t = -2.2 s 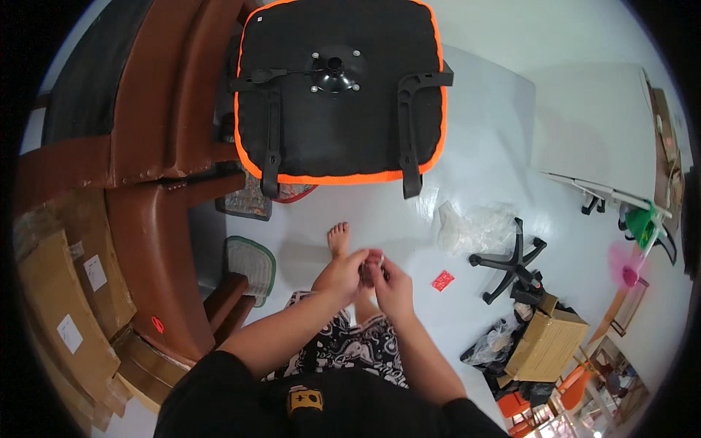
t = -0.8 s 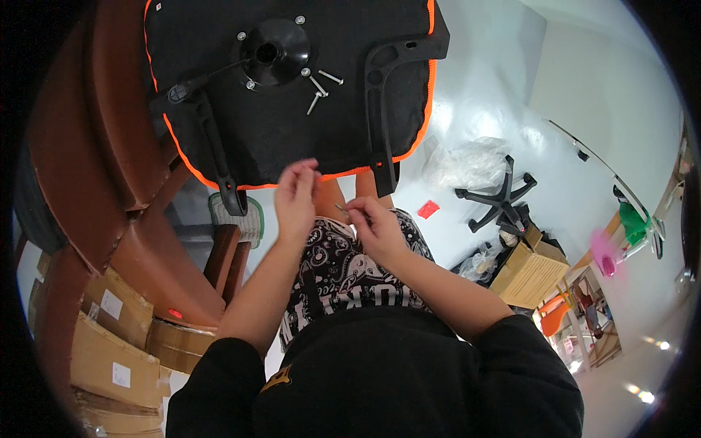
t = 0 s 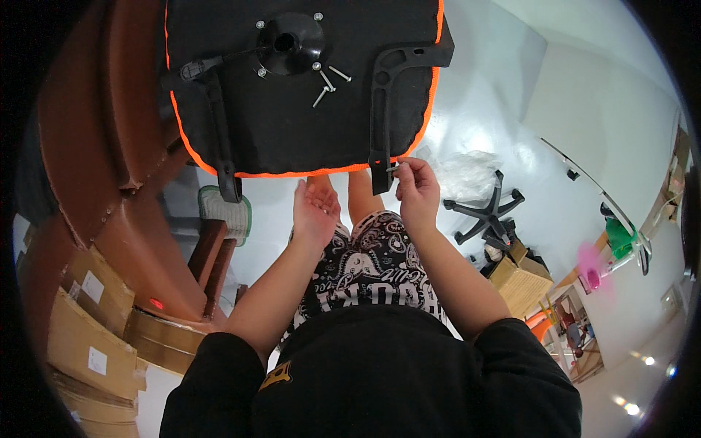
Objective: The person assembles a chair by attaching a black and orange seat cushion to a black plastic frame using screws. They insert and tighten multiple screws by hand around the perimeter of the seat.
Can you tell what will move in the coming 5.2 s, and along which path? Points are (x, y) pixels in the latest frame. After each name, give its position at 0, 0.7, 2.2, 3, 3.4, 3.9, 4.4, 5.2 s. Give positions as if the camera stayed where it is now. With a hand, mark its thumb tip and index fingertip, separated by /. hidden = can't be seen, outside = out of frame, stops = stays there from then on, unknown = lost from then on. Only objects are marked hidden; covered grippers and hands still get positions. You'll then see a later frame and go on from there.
black and orange seat cushion: (301, 71) (304, 131) (284, 151) (284, 153) (277, 151) (271, 133) (271, 141) (250, 149)
black plastic armrest: (382, 93) (372, 102) (351, 148) (346, 145) (338, 138) (328, 105) (314, 118) (295, 123)
left hand: (300, 180)/(317, 182) (324, 146)/(333, 148) (308, 118)/(325, 126) (298, 125)/(320, 133) (329, 126)/(336, 124) (325, 128)/(322, 123) (306, 131)/(314, 129) (294, 142)/(298, 136)
right hand: (398, 167)/(396, 162) (379, 143)/(410, 139) (350, 132)/(364, 136) (346, 133)/(357, 134) (336, 135)/(347, 134) (332, 136)/(348, 131) (317, 136)/(336, 128) (298, 146)/(321, 132)

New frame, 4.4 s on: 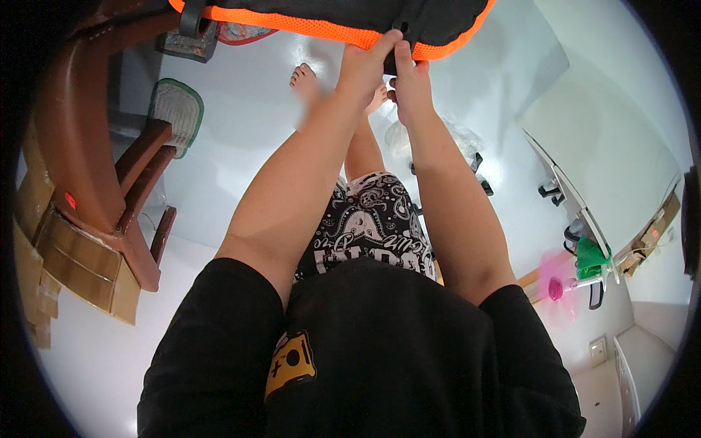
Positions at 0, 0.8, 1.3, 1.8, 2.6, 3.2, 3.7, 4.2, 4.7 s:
black and orange seat cushion: (340, 15) (304, 11) (302, 2) (320, 5) outside outside outside outside outside
black plastic armrest: (407, 20) (379, 13) (379, 6) (397, 22) (406, 8) (419, 7) stops
silver screw: hidden hidden hidden hidden hidden hidden (428, 34) (419, 47) (426, 47)
left hand: (388, 29)/(389, 34) (364, 33)/(363, 32) (339, 18)/(353, 25) (369, 20)/(370, 22) (374, 22)/(377, 26) (407, 33)/(390, 22) (402, 33)/(388, 20) (396, 29)/(394, 29) (414, 36)/(407, 28)
right hand: (393, 43)/(404, 49) (363, 42)/(383, 46) (368, 33)/(387, 41) (403, 28)/(407, 33) (400, 31)/(409, 41) (442, 73)/(439, 75) (431, 34)/(429, 30) (425, 45)/(420, 46) (434, 42)/(428, 45)

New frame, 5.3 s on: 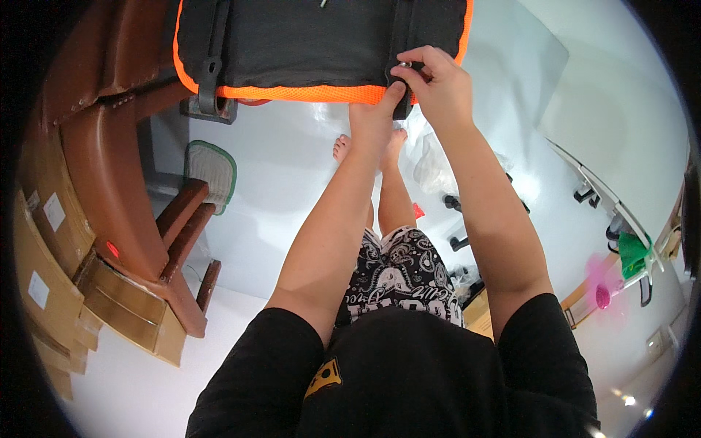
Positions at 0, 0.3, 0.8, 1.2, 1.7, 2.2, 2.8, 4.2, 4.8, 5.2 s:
black and orange seat cushion: (318, 44) (319, 44) (324, 49) (318, 52) (336, 52) (347, 54) (349, 54) (339, 62) (317, 69) (316, 73)
black plastic armrest: (403, 31) (408, 20) (411, 14) (409, 16) (407, 13) (406, 14) (405, 18) (395, 28) (388, 44) (388, 56)
silver screw: (404, 66) (397, 69) (401, 69) (396, 74) hidden hidden hidden (384, 67) stops
left hand: (401, 87)/(391, 75) (405, 84)/(398, 72) (408, 84)/(403, 76) (409, 88)/(398, 79) (409, 84)/(394, 70) (404, 81)/(392, 74) (399, 80)/(387, 70) (391, 79)/(385, 72) (395, 94)/(386, 87) (399, 103)/(390, 93)
right hand: (397, 70)/(403, 60) (403, 77)/(401, 69) (410, 70)/(409, 66) (410, 75)/(412, 69) (415, 79)/(409, 68) (396, 69)/(411, 64) (392, 67)/(416, 76) (411, 54)/(414, 57) (393, 111)/(399, 105) (419, 123)/(425, 106)

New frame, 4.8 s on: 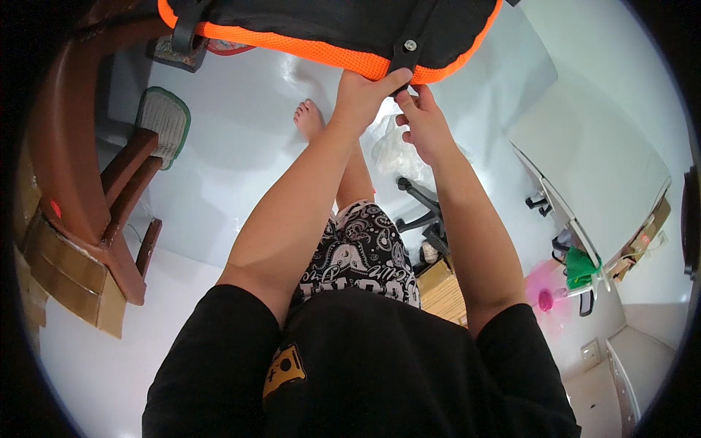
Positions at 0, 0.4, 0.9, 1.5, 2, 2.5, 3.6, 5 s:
black and orange seat cushion: (334, 26) (332, 31) (352, 30) (384, 32) (391, 30) (400, 28) (397, 30) (390, 36)
black plastic armrest: (417, 24) (412, 35) (424, 25) (429, 17) (439, 7) (442, 6) (420, 42) (410, 46)
silver hex key: hidden (416, 136) (461, 98) (432, 45) (433, 43) (444, 46) (432, 37) (426, 28)
left hand: (408, 74)/(399, 64) (409, 83)/(401, 71) (415, 85)/(401, 73) (420, 84)/(403, 60) (421, 83)/(405, 56) (425, 82)/(408, 60) (423, 77)/(403, 52) (418, 73)/(399, 54)
right hand: (397, 89)/(400, 85) (420, 108)/(426, 93) (464, 84)/(468, 65) (432, 46)/(439, 43) (435, 43)/(438, 43) (438, 40)/(440, 38) (421, 18)/(423, 7) (423, 2)/outside

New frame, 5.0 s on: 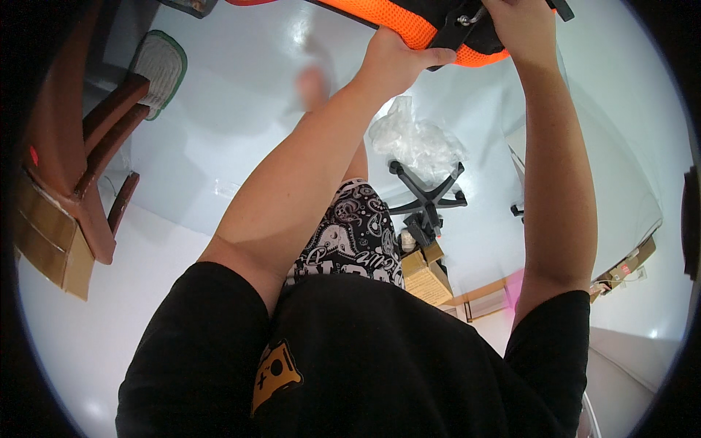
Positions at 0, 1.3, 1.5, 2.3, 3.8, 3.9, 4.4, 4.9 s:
black and orange seat cushion: (433, 15) (428, 14) (414, 14) (429, 15) (436, 15) (430, 14) outside outside
black plastic armrest: (451, 31) (446, 29) (439, 35) (447, 36) (455, 28) (455, 26) (474, 4) outside
silver hex key: (474, 18) (450, 19) (457, 17) hidden (479, 15) (480, 25) (472, 35) (474, 36)
silver screw: (462, 20) (466, 16) (466, 18) hidden (465, 17) (464, 18) (469, 19) (476, 18)
left hand: (454, 60)/(436, 36) (451, 56)/(431, 37) (451, 55)/(430, 32) (455, 55)/(441, 33) (457, 56)/(434, 28) (455, 57)/(432, 31) (448, 57)/(432, 34) (436, 55)/(428, 38)
right hand: outside outside (443, 10)/(456, 4) outside (484, 2)/outside (485, 29)/(495, 33) (459, 60)/(471, 37) (465, 55)/(485, 24)

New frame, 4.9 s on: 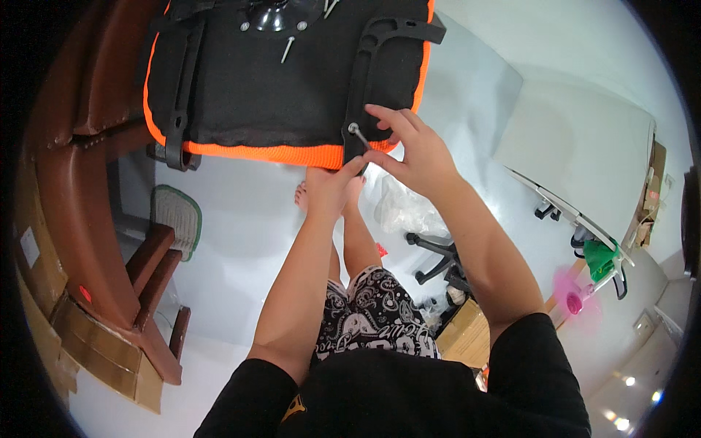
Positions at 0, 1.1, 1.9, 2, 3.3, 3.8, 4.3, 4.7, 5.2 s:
black and orange seat cushion: (285, 68) (290, 45) (298, 55) (298, 55) (311, 117) (301, 108) stops
black plastic armrest: (365, 60) (353, 76) (363, 85) (362, 85) (376, 87) (376, 89) (377, 85) stops
silver hex key: (363, 139) (363, 160) (363, 160) (363, 160) (353, 176) (349, 174) (360, 161) (368, 152) (344, 157)
silver screw: (353, 128) (356, 142) (356, 142) (356, 142) hidden hidden (343, 151) (355, 148) (345, 146)
left hand: (361, 159)/(351, 146) (342, 194)/(330, 168) (354, 198)/(341, 173) (354, 199)/(341, 174) (372, 188)/(354, 172) (370, 197)/(351, 174) (370, 196)/(350, 170) stops
right hand: (372, 152)/(372, 115) (392, 66)/(438, 42) (403, 71)/(432, 53) (403, 71)/(433, 54) (373, 180)/(366, 170) (368, 183)/(360, 166) (345, 130)/(350, 124) (394, 163)/(390, 151) (351, 169)/(354, 137)

